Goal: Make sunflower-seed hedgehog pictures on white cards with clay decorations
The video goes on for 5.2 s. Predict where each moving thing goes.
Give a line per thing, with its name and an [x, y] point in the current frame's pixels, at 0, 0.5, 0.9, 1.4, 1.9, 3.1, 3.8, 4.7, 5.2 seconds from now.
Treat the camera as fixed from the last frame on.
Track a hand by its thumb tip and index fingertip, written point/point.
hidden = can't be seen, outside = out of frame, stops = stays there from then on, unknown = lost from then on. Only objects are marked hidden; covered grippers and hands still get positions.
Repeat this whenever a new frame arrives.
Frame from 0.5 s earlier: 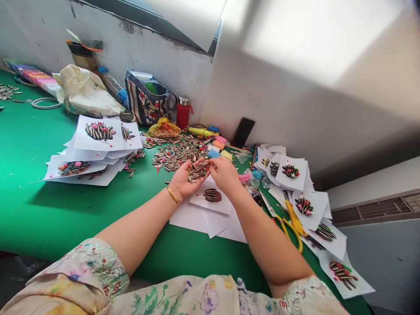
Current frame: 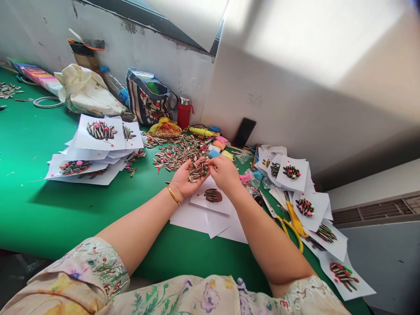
handful of sunflower seeds: [198, 170] [198, 169] [197, 171] [198, 170] [199, 170] [178, 158] [197, 170] [198, 171] [195, 176]
left hand: [192, 160]/[203, 157] [192, 160]/[204, 157] [192, 161]/[203, 156] [193, 161]/[204, 157] [191, 160]/[203, 156] [172, 149]/[180, 144] [190, 161]/[200, 155] [193, 161]/[203, 155] [196, 162]/[206, 157]
right hand: [211, 166]/[208, 166] [209, 168]/[205, 167] [208, 169]/[205, 170] [208, 167]/[205, 169] [226, 181]/[228, 179] [226, 188]/[223, 185] [223, 182]/[219, 182] [208, 175]/[206, 175] [201, 171]/[194, 169]

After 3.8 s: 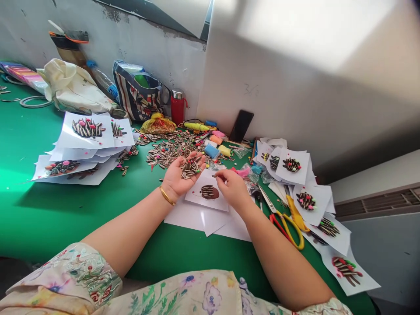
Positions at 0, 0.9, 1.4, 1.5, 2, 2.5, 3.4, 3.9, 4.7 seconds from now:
right hand: [219, 178]/[214, 178] [202, 172]/[200, 171] [194, 168]/[186, 166] [200, 164]/[192, 162] [201, 168]/[200, 171] [221, 190]/[220, 193] [217, 198]/[215, 200] [216, 198]/[215, 200] [217, 195]/[215, 196]

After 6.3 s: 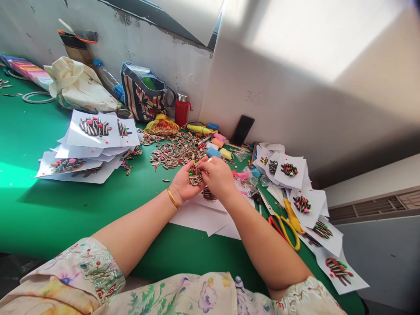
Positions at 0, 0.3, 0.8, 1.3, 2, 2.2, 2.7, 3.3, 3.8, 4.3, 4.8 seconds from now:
single sunflower seed: hidden hidden [220, 173] [217, 187] [217, 188] [216, 188] [215, 189] hidden hidden hidden hidden
right hand: [204, 170]/[199, 168] [205, 168]/[200, 167] [222, 174]/[224, 175] [222, 188]/[217, 187] [221, 188]/[216, 189] [220, 189]/[216, 190] [219, 189]/[214, 190] [219, 181]/[213, 181] [207, 172]/[204, 172] [205, 173]/[202, 173] [212, 165]/[205, 163]

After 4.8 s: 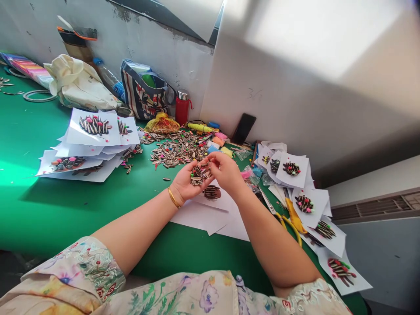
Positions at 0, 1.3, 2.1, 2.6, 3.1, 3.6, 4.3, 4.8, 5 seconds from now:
single sunflower seed: hidden [219, 176] [218, 189] [217, 190] hidden hidden hidden hidden hidden
right hand: [212, 164]/[205, 161] [223, 177]/[221, 176] [222, 190]/[217, 190] [220, 190]/[215, 190] [211, 181]/[204, 175] [204, 172]/[200, 173] [224, 193]/[221, 192] [222, 192]/[217, 192] [222, 192]/[217, 192]

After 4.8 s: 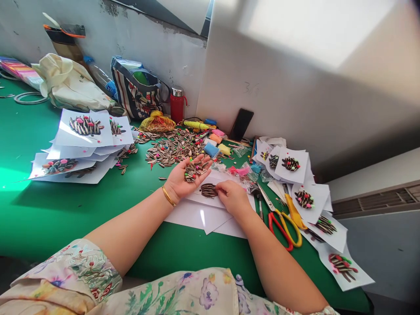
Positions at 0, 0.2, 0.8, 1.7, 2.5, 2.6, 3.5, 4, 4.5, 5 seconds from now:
right hand: [220, 190]/[214, 190] [219, 190]/[214, 191] [217, 189]/[213, 189] [204, 168]/[200, 169] [222, 189]/[220, 190] [222, 191]/[219, 191] [220, 193]/[216, 193] [219, 192]/[214, 192] [222, 189]/[217, 188] [210, 172]/[205, 171]

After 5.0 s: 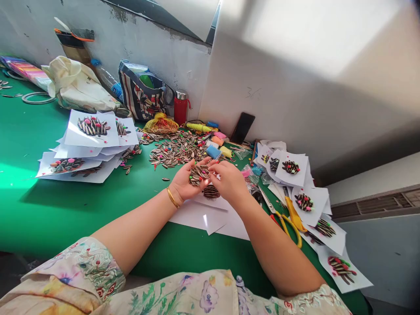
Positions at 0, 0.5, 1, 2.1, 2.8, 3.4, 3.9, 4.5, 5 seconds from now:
right hand: [212, 173]/[208, 172] [214, 170]/[209, 169] [208, 167]/[206, 169] [222, 196]/[217, 196] [223, 195]/[218, 194] [202, 174]/[195, 169] [212, 165]/[203, 164] [205, 176]/[200, 177] [201, 183]/[196, 181]

